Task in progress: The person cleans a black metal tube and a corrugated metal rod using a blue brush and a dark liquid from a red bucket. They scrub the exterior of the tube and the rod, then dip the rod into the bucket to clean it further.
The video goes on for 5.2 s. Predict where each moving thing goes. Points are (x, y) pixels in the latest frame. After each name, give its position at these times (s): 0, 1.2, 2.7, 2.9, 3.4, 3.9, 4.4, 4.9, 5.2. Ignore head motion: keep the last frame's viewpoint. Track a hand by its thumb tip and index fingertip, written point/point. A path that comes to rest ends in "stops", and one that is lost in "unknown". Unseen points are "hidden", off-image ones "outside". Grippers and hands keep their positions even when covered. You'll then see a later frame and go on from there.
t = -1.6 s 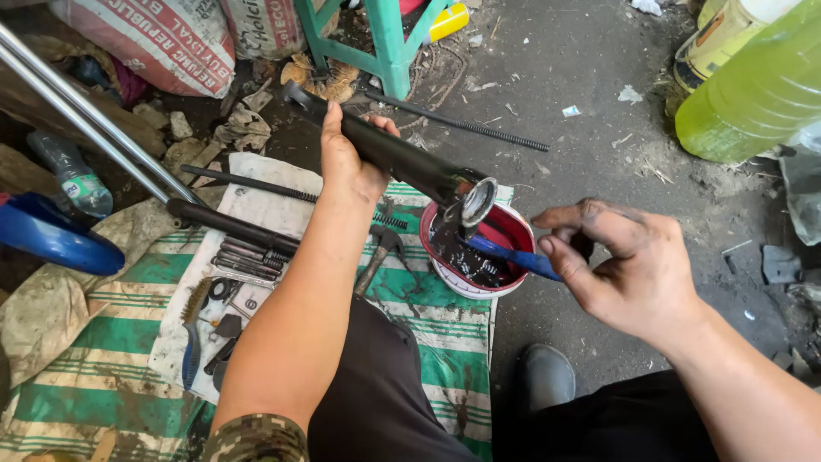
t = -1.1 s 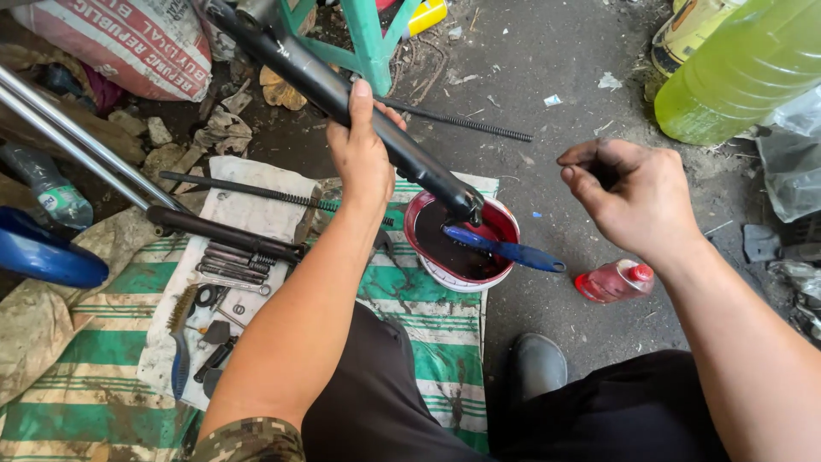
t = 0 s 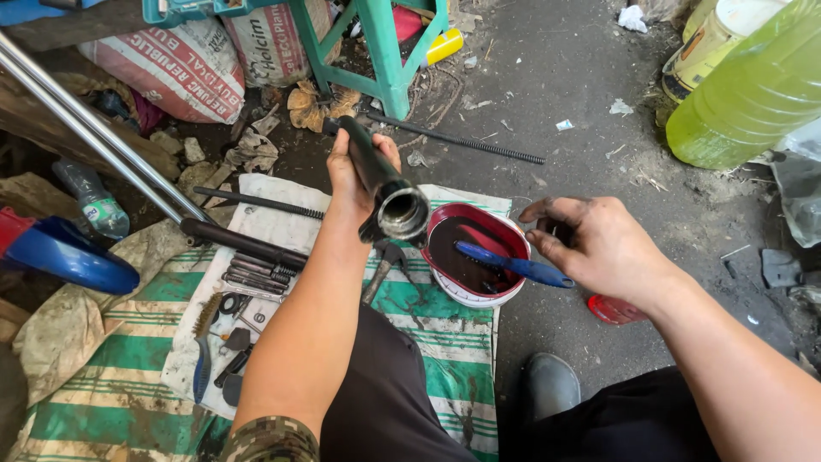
black metal fork tube: (375, 173) (373, 172) (383, 168) (384, 169) (390, 165) stops
left hand: (349, 125)/(371, 138) (346, 128)/(368, 139) (332, 130)/(365, 142) (333, 129)/(366, 142) (341, 130)/(367, 145) (357, 139)/(358, 148) (369, 140)/(368, 146) stops
right hand: (536, 237)/(526, 222) (529, 241)/(520, 224) (531, 246)/(523, 232) (532, 247)/(523, 234) (529, 251)/(522, 238) stops

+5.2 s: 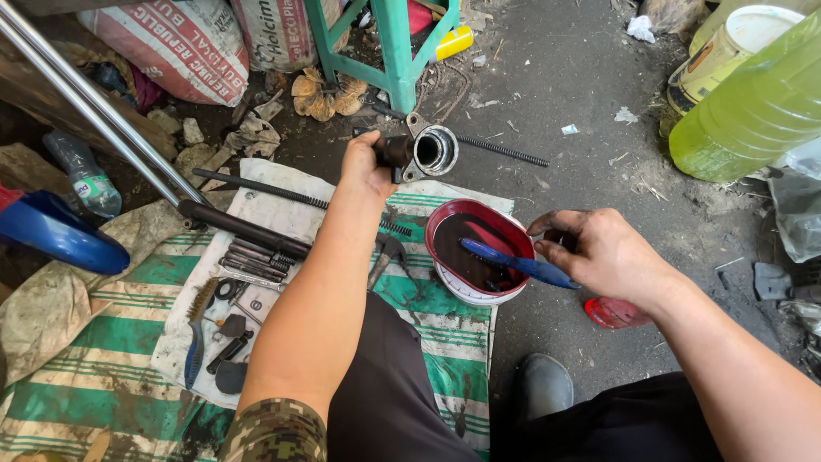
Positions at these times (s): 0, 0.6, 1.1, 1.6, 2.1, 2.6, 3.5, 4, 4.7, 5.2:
black metal fork tube: (399, 150) (389, 153) (367, 139) (386, 148) (388, 146) (375, 135) (368, 129) (369, 131) (380, 133) (381, 135)
left hand: (382, 132)/(382, 139) (376, 120)/(368, 131) (370, 101)/(355, 128) (367, 115)/(362, 121) (376, 114)/(382, 118) (325, 92)/(368, 106) (329, 91)/(360, 94) (330, 95)/(362, 94) (330, 97)/(361, 95) (320, 101)/(362, 98)
right hand: (540, 248)/(531, 234) (543, 249)/(526, 218) (539, 252)/(524, 217) (536, 253)/(519, 218) (510, 255)/(474, 211) (481, 280)/(466, 219) (468, 297)/(453, 236) (472, 301)/(448, 244) (490, 268)/(473, 212) (469, 287)/(464, 227)

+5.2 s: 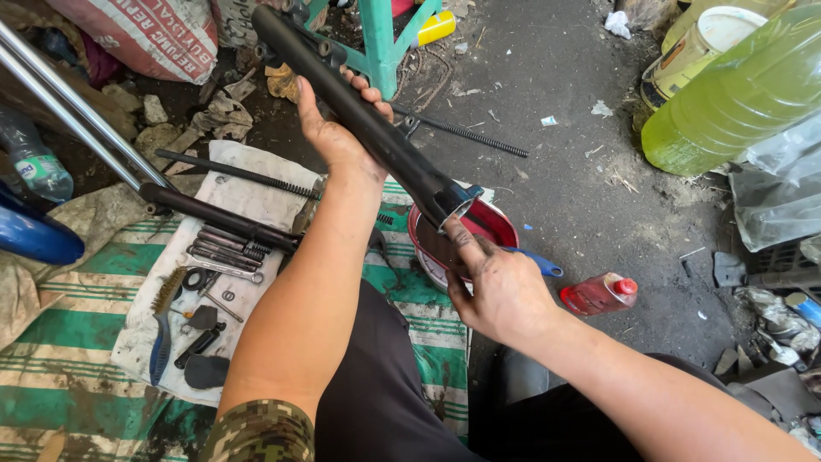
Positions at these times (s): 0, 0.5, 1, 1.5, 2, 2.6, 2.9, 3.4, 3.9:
black metal fork tube: (363, 118) (364, 119) (361, 118) (370, 121) (370, 119) (378, 117) (378, 117) (379, 125) (365, 123)
blue scrub brush: (520, 255) (520, 255) (520, 255) (520, 255) (520, 255) (520, 255) (520, 255) (520, 255) (496, 251)
left hand: (298, 79)/(344, 77) (303, 75)/(361, 71) (307, 73)/(359, 65) (325, 71)/(359, 69) (331, 72)/(364, 73) (343, 66)/(371, 75) (344, 71)/(369, 80) (340, 75)/(367, 85) (323, 72)/(354, 75)
right hand: (453, 277)/(449, 216) (450, 297)/(434, 230) (456, 295)/(436, 234) (464, 253)/(455, 203) (466, 274)/(458, 244) (476, 253)/(458, 218) (461, 281)/(463, 252) (486, 276)/(468, 236) (498, 268)/(503, 267)

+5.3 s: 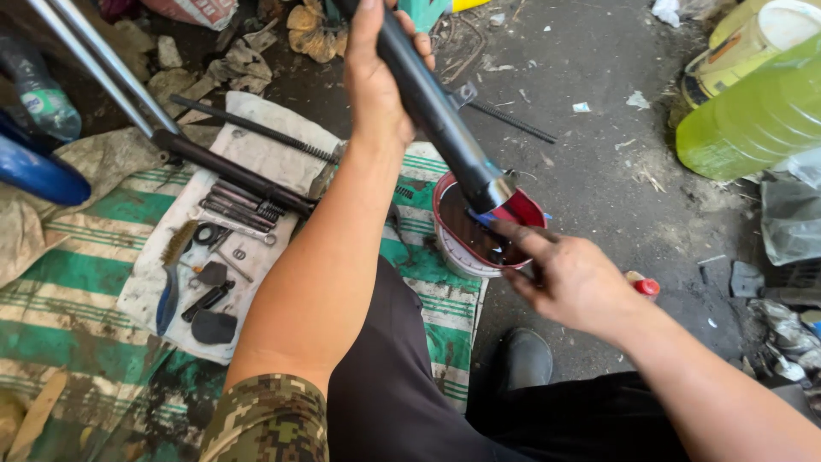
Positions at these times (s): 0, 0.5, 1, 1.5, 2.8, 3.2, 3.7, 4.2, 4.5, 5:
black metal fork tube: (413, 83) (335, 70) (236, 125) (260, 159) (247, 160) (252, 149) stops
blue scrub brush: (494, 221) (494, 221) (494, 221) (494, 221) (494, 221) (494, 221) (494, 221) (518, 228) (516, 235) (525, 232)
long ribbed metal coil spring: (293, 142) (293, 142) (293, 142) (293, 142) (293, 142) (293, 142) (305, 117) (301, 59) outside outside
left hand: (371, 0)/(390, 8) (345, 6)/outside (229, 94)/(228, 109) (257, 136)/(256, 156) (239, 147)/(236, 145) (278, 121)/(272, 121) (281, 139)/(232, 122) (274, 99)/(252, 81) (281, 32)/outside (376, 45)/outside
right hand: (513, 278)/(496, 219) (537, 285)/(525, 256) (544, 306)/(531, 274) (567, 312)/(555, 285) (564, 313)/(549, 284) (563, 288)/(552, 268) (554, 258)/(555, 236) (538, 263)/(539, 240) (529, 254)/(537, 221) (549, 251)/(532, 224)

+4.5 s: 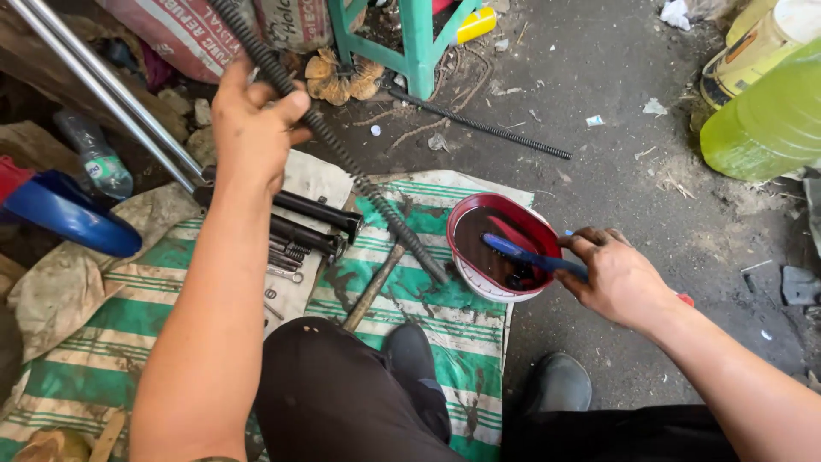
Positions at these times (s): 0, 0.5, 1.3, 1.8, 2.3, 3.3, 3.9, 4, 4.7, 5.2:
blue scrub brush: (539, 261) (549, 256) (557, 267) (552, 263) (520, 259) (511, 260) (561, 265) (562, 246) (557, 228) (557, 228)
long ribbed metal coil spring: (312, 119) (389, 113) (436, 115) (446, 113) (441, 110) (453, 120) (446, 121) (443, 121) (427, 116) (427, 122)
left hand: (302, 98)/(261, 49) (386, 104)/(341, 47) (444, 119)/(414, 58) (460, 119)/(447, 94) (449, 116)/(445, 84) (458, 112)/(445, 82) (449, 109)/(434, 84) (445, 106)/(428, 80) (433, 107)/(407, 67) (433, 112)/(411, 84)
right hand: (556, 277)/(560, 243) (576, 273)/(556, 246) (588, 280)/(563, 264) (570, 296)/(568, 281) (536, 287)/(529, 235) (533, 277)/(516, 268) (599, 305)/(580, 273) (602, 283)/(577, 256) (529, 276)/(535, 292) (527, 267)/(519, 264)

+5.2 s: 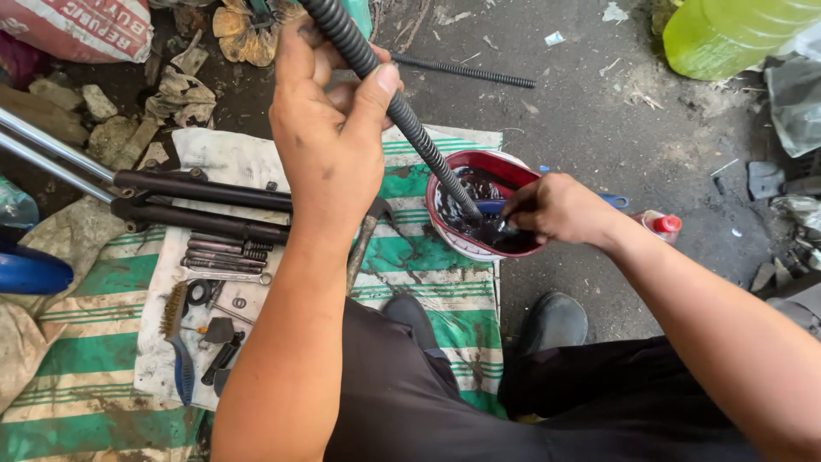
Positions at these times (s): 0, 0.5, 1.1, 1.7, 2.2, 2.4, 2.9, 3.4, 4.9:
blue scrub brush: (504, 205) (504, 205) (504, 205) (504, 205) (504, 205) (504, 205) (504, 205) (532, 206) (548, 192)
long ribbed metal coil spring: (385, 92) (416, 95) (418, 102) (389, 103) (396, 99) (390, 105) (401, 102) (374, 103) (392, 107)
left hand: (387, 73)/(349, 38) (423, 88)/(395, 54) (433, 93)/(404, 63) (389, 83)/(364, 46) (424, 90)/(372, 68) (414, 84)/(346, 31) (427, 84)/(381, 41) (381, 69)/(340, 43) (415, 80)/(350, 43)
right hand: (515, 225)/(505, 223) (510, 202)/(502, 178) (494, 224)/(482, 195) (505, 207)/(489, 186) (476, 210)/(474, 185) (504, 206)/(502, 197) (523, 225)/(516, 225) (533, 216)/(537, 213) (485, 200)/(483, 185)

